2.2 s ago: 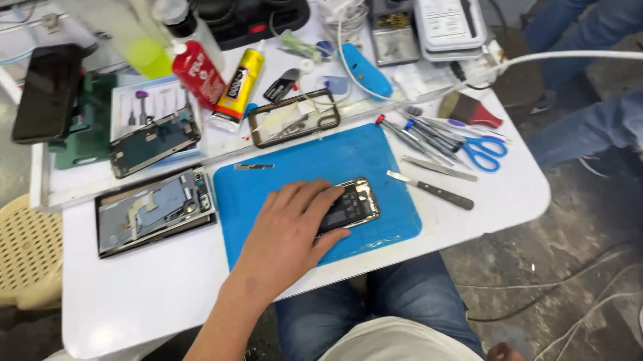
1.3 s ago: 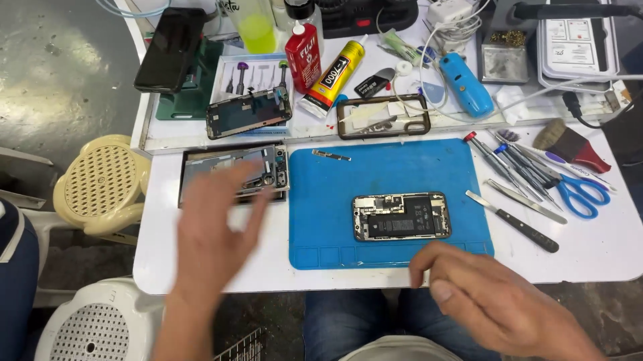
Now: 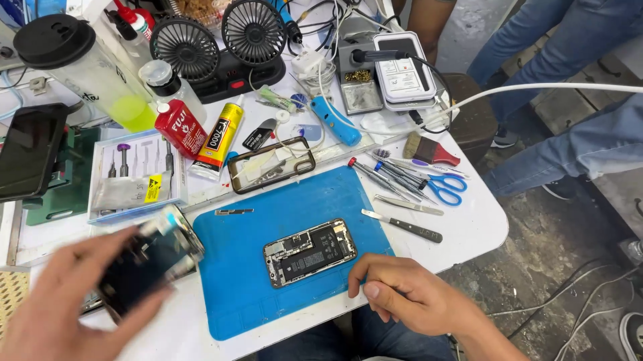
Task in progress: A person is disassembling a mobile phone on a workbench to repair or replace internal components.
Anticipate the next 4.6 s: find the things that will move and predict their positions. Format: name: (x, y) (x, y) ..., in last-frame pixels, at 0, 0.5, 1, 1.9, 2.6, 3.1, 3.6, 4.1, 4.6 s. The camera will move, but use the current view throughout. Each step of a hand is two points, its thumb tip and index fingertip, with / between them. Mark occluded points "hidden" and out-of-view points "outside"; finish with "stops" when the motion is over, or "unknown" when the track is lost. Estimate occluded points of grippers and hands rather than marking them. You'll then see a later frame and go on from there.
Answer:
black phone display panel: (146, 266) (238, 309) (243, 302) (128, 193) (122, 196) stops
left hand: (168, 306)/(134, 226) (261, 335)/(225, 277) (255, 327)/(224, 276) (142, 217)/(103, 180) (292, 301)/(276, 251) (298, 283)/(288, 246) (299, 281)/(293, 252) (298, 282)/(293, 253) (271, 306)/(265, 273)
right hand: (371, 287)/(373, 314) (367, 305)/(348, 302) (362, 304)/(349, 300) (365, 303)/(351, 300) (363, 297)/(348, 297) unknown

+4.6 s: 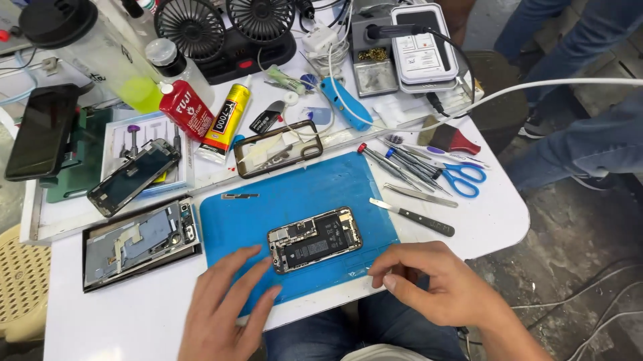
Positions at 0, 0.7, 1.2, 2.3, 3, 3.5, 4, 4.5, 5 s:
black phone display panel: (134, 178) (129, 179) (133, 173) (351, 304) (351, 272) (304, 229) (288, 209) (272, 201) (269, 200)
left hand: (277, 294)/(272, 261) (134, 201)/(87, 158) (138, 199)/(99, 158) outside/(291, 313) (272, 326)/(269, 273) (280, 271)/(281, 252) (273, 265)/(274, 198) (261, 258)/(266, 196) (261, 258)/(266, 199)
right hand: (384, 276)/(370, 280) (392, 274)/(377, 269) (393, 276)/(377, 268) (351, 321)/(346, 298) (359, 289)/(355, 277) (343, 220)/(311, 229) (326, 259)/(321, 252) (283, 231)/(289, 241) (288, 228)/(288, 240)

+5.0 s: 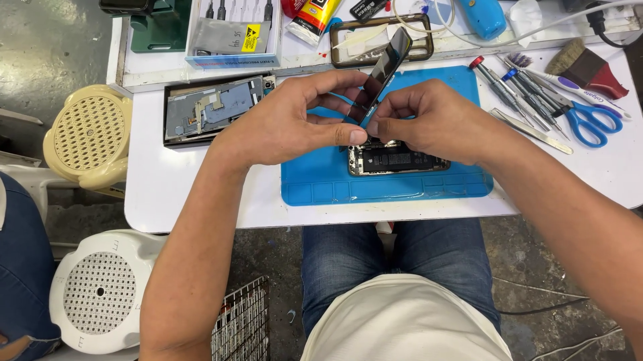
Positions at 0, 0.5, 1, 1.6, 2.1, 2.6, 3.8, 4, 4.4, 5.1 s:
black phone display panel: (378, 80) (368, 87) (359, 90) (357, 92) (352, 91) stops
left hand: (361, 138)/(371, 82) (361, 145)/(361, 86) (356, 147)/(352, 86) (358, 151)/(351, 89) (353, 150)/(345, 88) (354, 148)/(346, 87) (352, 150)/(343, 86) stops
right hand: (377, 126)/(372, 140) (371, 137)/(381, 146) (371, 140)/(376, 142) (370, 146)/(373, 140) (373, 151)/(378, 141) (374, 150)/(375, 141) (371, 178)/(379, 150) stops

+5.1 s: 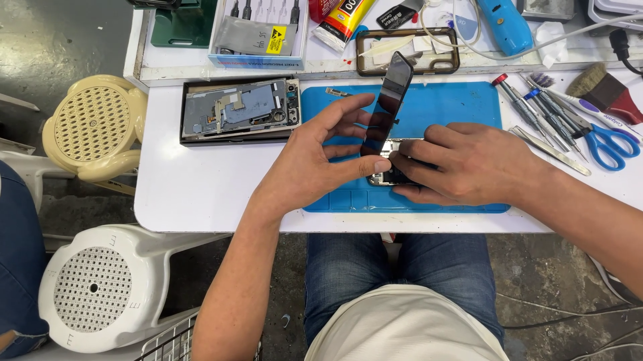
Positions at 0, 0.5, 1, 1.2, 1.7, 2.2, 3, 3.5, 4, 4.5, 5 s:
black phone display panel: (388, 104) (388, 105) (388, 104) (389, 104) (391, 102) (414, 102) (444, 138) (443, 128) stops
left hand: (384, 164)/(377, 97) (385, 164)/(378, 98) (386, 162)/(378, 96) (386, 162)/(378, 96) (386, 161)/(380, 97) (395, 129)/(407, 114) (417, 139)/(426, 128) (414, 134)/(413, 135) (415, 132)/(407, 139) (413, 131)/(414, 134) (413, 131)/(415, 133)
right hand: (395, 191)/(407, 164) (397, 190)/(407, 161) (397, 190)/(408, 167) (398, 191)/(411, 173) (400, 189)/(424, 178) (438, 189)/(462, 182) (430, 196)/(444, 178) (423, 190)/(431, 174) (417, 191)/(426, 170) (416, 190)/(426, 172) (415, 189)/(426, 176)

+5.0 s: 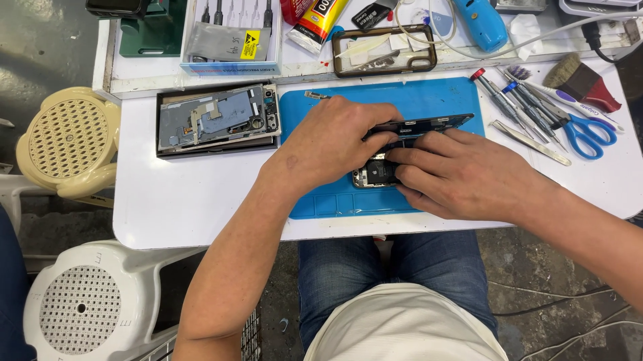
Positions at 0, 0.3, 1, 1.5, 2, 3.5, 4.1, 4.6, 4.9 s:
black phone display panel: (420, 125) (418, 124) (418, 125) (418, 124) (418, 124) (411, 128) stops
left hand: (390, 131)/(393, 132) (391, 132)/(394, 131) (392, 132)/(392, 132) (392, 130)/(393, 130) (392, 132)/(394, 130) (394, 135)/(406, 123) (398, 138)/(398, 124) stops
right hand: (396, 189)/(406, 176) (393, 188)/(410, 175) (395, 188)/(408, 172) (393, 187)/(403, 170) (394, 186)/(405, 173) (409, 184)/(409, 171) (642, 287)/(611, 225) (603, 284)/(559, 236) outside

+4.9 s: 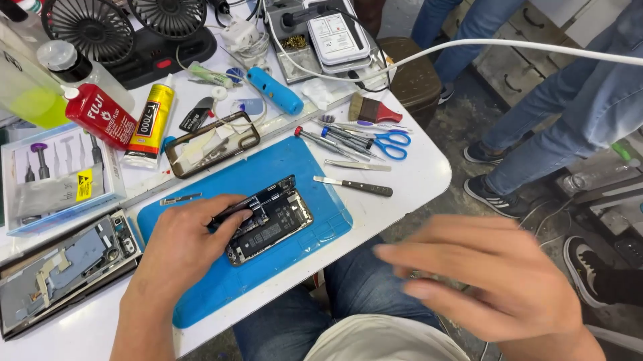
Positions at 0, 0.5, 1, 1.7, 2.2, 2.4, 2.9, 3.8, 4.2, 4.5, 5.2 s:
black phone display panel: (253, 203) (254, 204) (253, 208) (258, 198) (257, 200) (258, 198) (257, 195) (258, 200) (264, 195) stops
curved metal tweezers: (358, 165) (358, 165) (358, 165) (358, 165) (352, 170) (357, 169) (331, 181) (458, 186) (397, 196) (309, 202) (290, 202)
left hand: (245, 217)/(244, 201) (246, 216)/(247, 203) (244, 220)/(249, 206) (255, 216)/(251, 202) (252, 217)/(251, 203) (253, 217)/(247, 210) (250, 211)/(240, 217) (255, 211)/(258, 199) (255, 209)/(254, 202) (251, 209)/(250, 208) (249, 207)/(244, 209)
right hand: (425, 292)/(395, 256) (535, 215)/(536, 209) (361, 298)/(365, 303) (365, 199)/(367, 191) (354, 173)/(358, 166) (360, 181)/(354, 166) (329, 201)/(330, 185) (436, 183)/(426, 173) (378, 203)/(368, 194) (286, 215)/(281, 216) (266, 213)/(266, 217)

